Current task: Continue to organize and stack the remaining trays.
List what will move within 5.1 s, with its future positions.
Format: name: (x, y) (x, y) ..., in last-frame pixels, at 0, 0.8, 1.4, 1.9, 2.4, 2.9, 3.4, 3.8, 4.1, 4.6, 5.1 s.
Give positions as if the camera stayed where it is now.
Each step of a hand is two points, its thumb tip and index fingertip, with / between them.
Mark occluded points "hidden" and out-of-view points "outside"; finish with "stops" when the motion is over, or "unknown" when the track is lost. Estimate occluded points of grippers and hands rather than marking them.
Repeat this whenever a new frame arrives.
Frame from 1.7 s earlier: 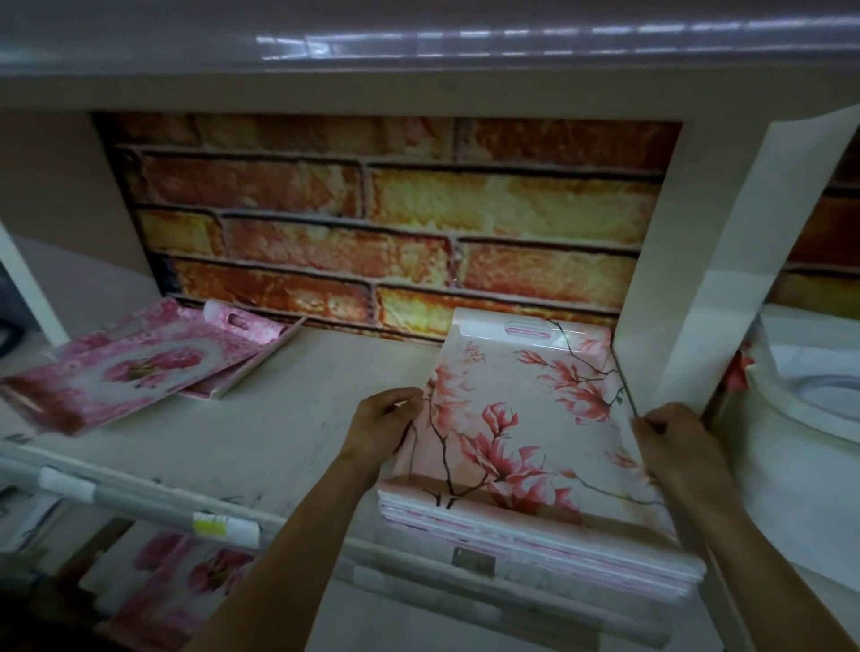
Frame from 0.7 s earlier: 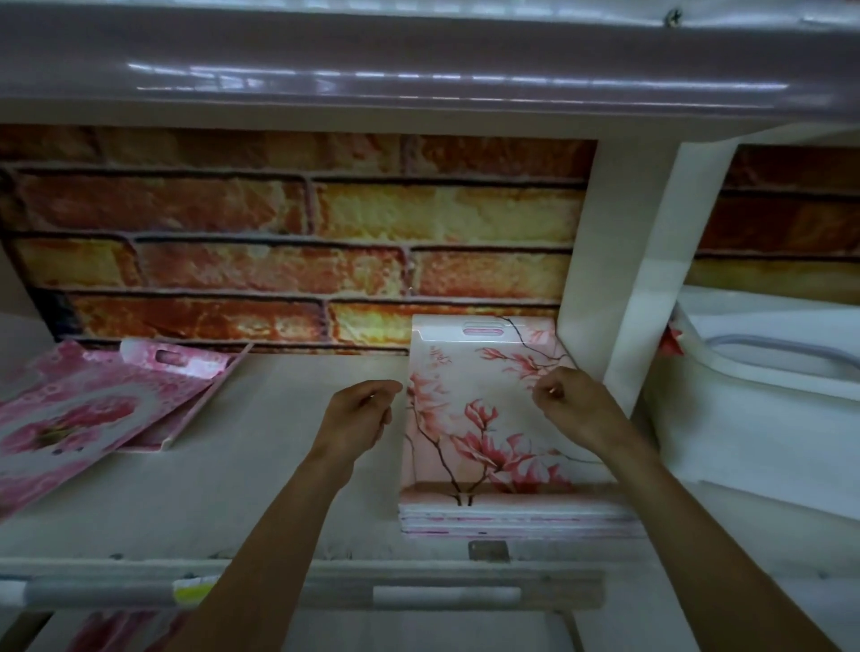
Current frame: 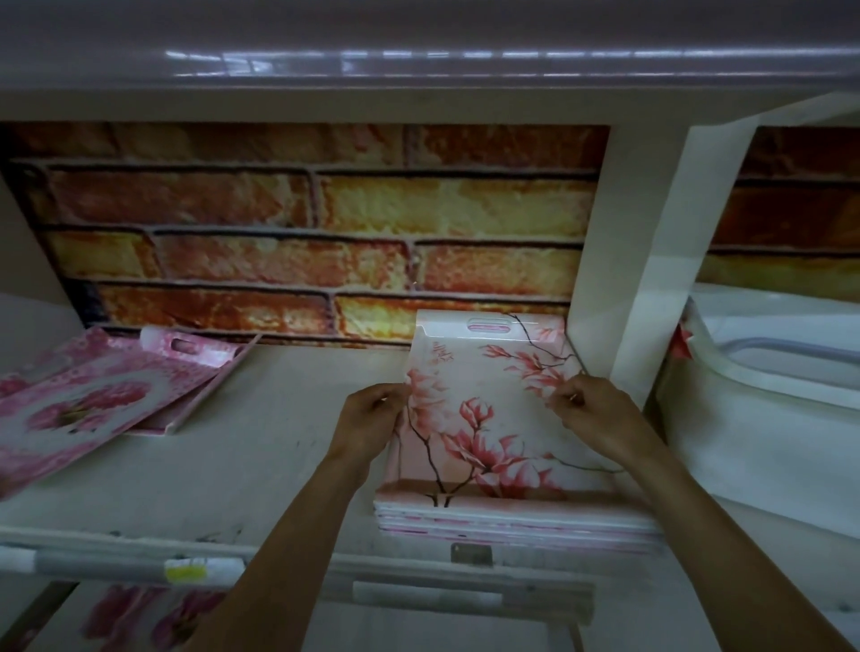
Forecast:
pink peony tray: (181, 621) (181, 621) (181, 621) (181, 621) (181, 621) (181, 621) (181, 621) (186, 639) (195, 626) (196, 627) outside
left hand: (403, 387)/(411, 404) (334, 430)/(357, 422) (222, 482)/(251, 468) (160, 614)/(183, 611) outside outside outside (186, 651)/(184, 645) (166, 632)/(149, 627) (167, 635)/(132, 632) outside
right hand: (552, 394)/(551, 406) (471, 411)/(471, 420) (362, 463)/(357, 474) (280, 613)/(269, 622) outside outside outside outside/(221, 638) (225, 631)/(234, 613) (245, 613)/(237, 587) (298, 606)/(287, 576)

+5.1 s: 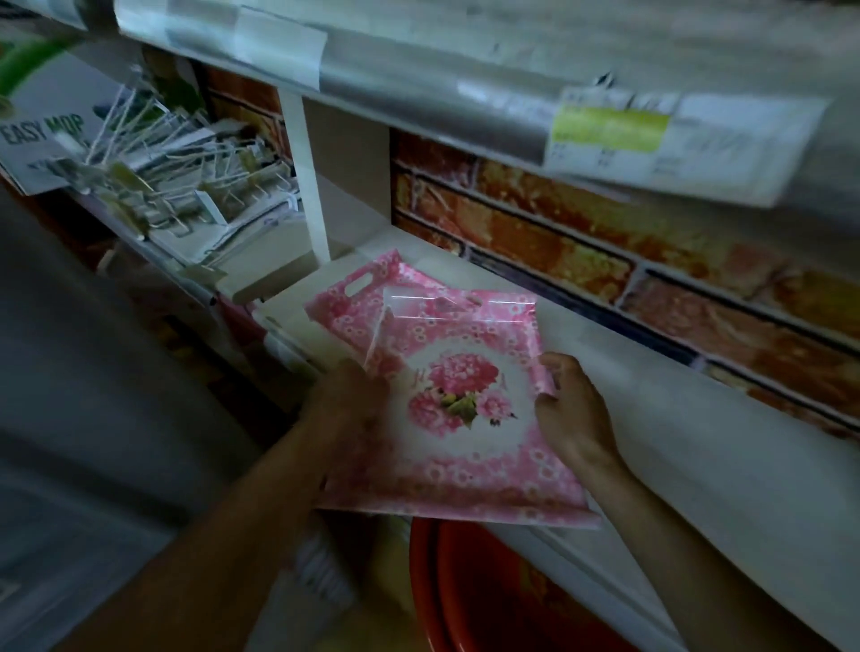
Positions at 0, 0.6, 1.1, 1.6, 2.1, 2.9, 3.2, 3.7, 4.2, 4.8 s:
pink peony tray: (457, 398) (489, 489) hidden hidden hidden hidden outside outside outside (799, 28)
left hand: (389, 371)/(371, 387) (332, 382)/(342, 425) (198, 602)/outside unknown
right hand: (549, 396)/(541, 355) (638, 441)/(634, 404) (812, 589)/(767, 504) unknown

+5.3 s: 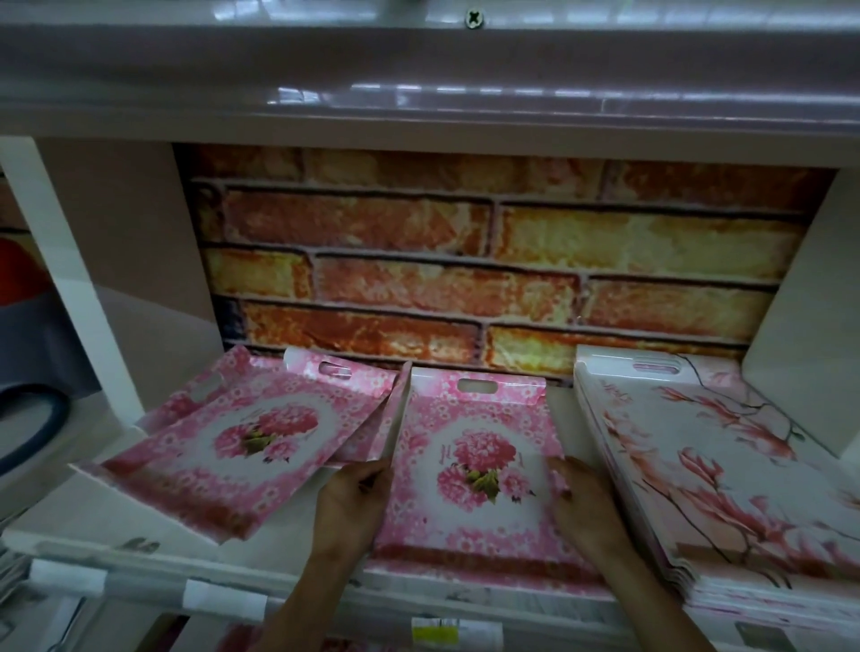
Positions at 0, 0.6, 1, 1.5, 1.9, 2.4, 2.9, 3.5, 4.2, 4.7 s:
left hand: (387, 475)/(396, 469) (394, 476)/(394, 462) (396, 475)/(393, 463) (384, 476)/(392, 478) (335, 484)/(359, 480) (335, 518)/(356, 542) (391, 619)/outside outside outside outside
right hand: (569, 498)/(541, 461) (557, 482)/(540, 443) (545, 511)/(531, 478) (540, 498)/(520, 485) (491, 497)/(472, 481) (415, 544)/(386, 534) outside outside outside outside/(426, 641)

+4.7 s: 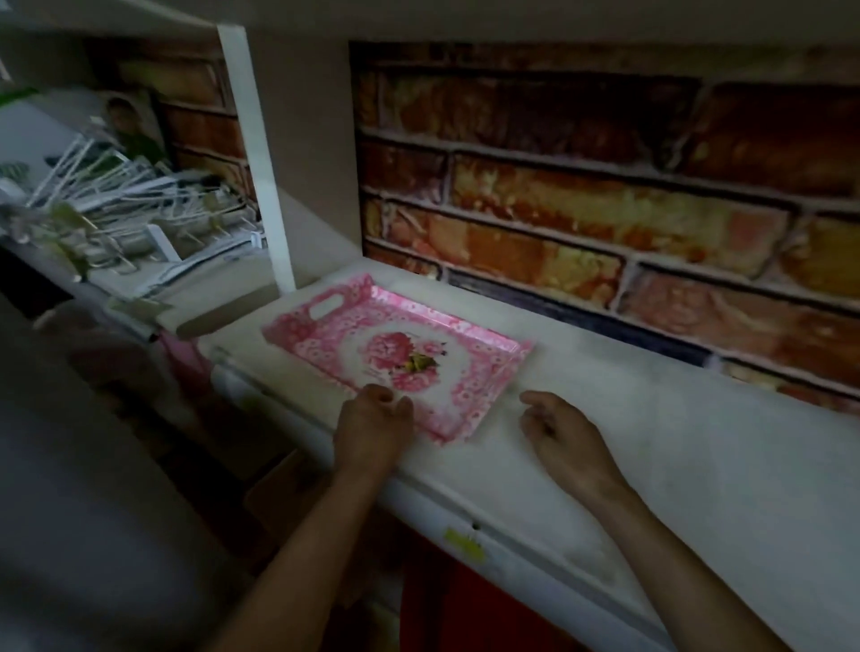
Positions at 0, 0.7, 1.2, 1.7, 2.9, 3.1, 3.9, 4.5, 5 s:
pink peony tray: (402, 360) (402, 376) (446, 400) (473, 445) (479, 478) (483, 479) (486, 510) (563, 593) hidden
left hand: (407, 399)/(397, 402) (404, 407)/(385, 397) (384, 421)/(381, 403) (394, 447)/(412, 428) (400, 427)/(406, 420) (397, 426)/(407, 427) (391, 443)/(395, 448) (277, 398)/(299, 409) unknown
right hand: (525, 417)/(518, 395) (548, 402)/(548, 378) (574, 402)/(570, 386) (567, 434)/(559, 439) (592, 444)/(592, 457) (585, 441)/(590, 450) (599, 477)/(601, 470) (843, 462)/(819, 440) unknown

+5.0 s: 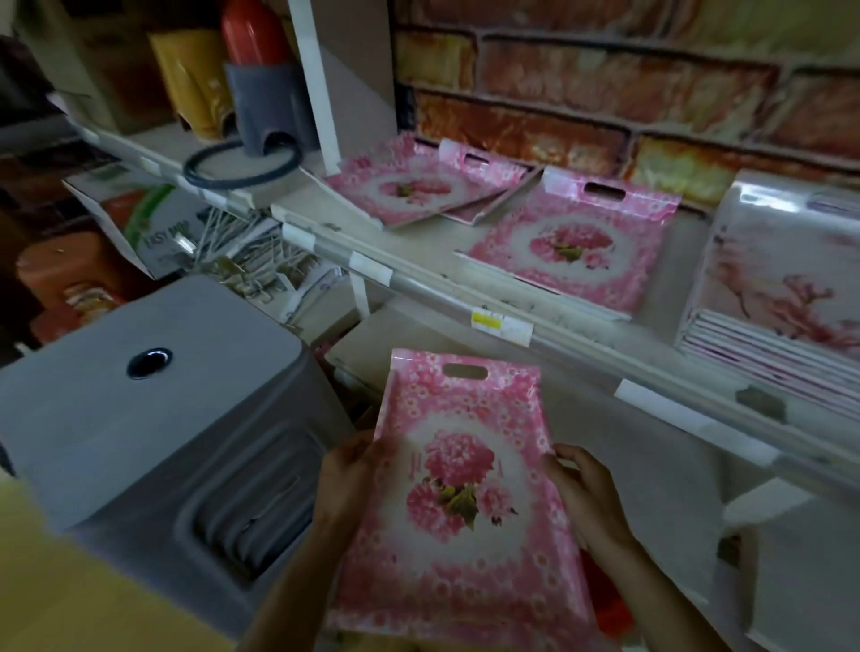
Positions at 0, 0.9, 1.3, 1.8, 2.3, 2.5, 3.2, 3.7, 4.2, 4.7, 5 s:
pink peony tray: (457, 484) (389, 506) (372, 459) (426, 402) (504, 316) (511, 291) (538, 222) (552, 231) (562, 226) (560, 233) (560, 235)
left hand: (386, 442)/(397, 447) (296, 448)/(313, 461) (284, 384)/(303, 394) (350, 326)/(363, 328) (421, 259)/(432, 255) (431, 240)/(445, 239) (482, 191)/(491, 180) (507, 208)/(509, 205) (513, 204)/(515, 198) (502, 202)/(509, 203) (503, 208)/(511, 211)
right hand: (543, 453)/(542, 447) (500, 456)/(504, 453) (502, 423)/(509, 418) (566, 378)/(568, 383) (622, 312)/(621, 303) (614, 293)/(613, 275) (621, 251)/(621, 226) (639, 248)/(629, 239) (647, 253)/(632, 239) (645, 270)/(640, 257) (639, 270)/(645, 254)

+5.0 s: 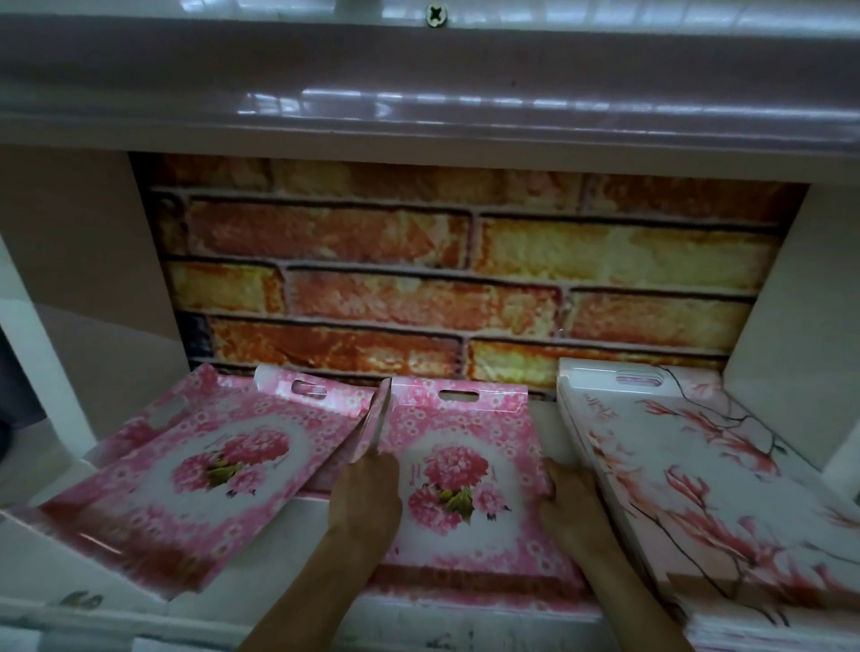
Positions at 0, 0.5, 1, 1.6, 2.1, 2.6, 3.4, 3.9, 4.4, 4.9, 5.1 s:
pink peony tray: (230, 465) (230, 465) (230, 465) (230, 465) (231, 463) (237, 462) (268, 455) (365, 437) (446, 460) (461, 470) (461, 472)
left hand: (373, 470)/(381, 463) (401, 477)/(407, 482) (370, 472)/(388, 465) (212, 470)/(225, 458) (152, 470)/(149, 450) (149, 471)/(141, 442) (168, 453)/(176, 464) (279, 441)/(283, 440) (363, 450)/(372, 455) (372, 453)/(366, 451) (370, 452)/(360, 447)
right hand: (547, 502)/(535, 470) (547, 506)/(539, 465) (480, 492)/(491, 466) (321, 501)/(305, 498) (253, 533)/(265, 504) (285, 494)/(299, 464) (338, 457)/(352, 394) (434, 449)/(437, 425) (528, 479)/(516, 460) (544, 494)/(536, 483) (544, 495)/(535, 487)

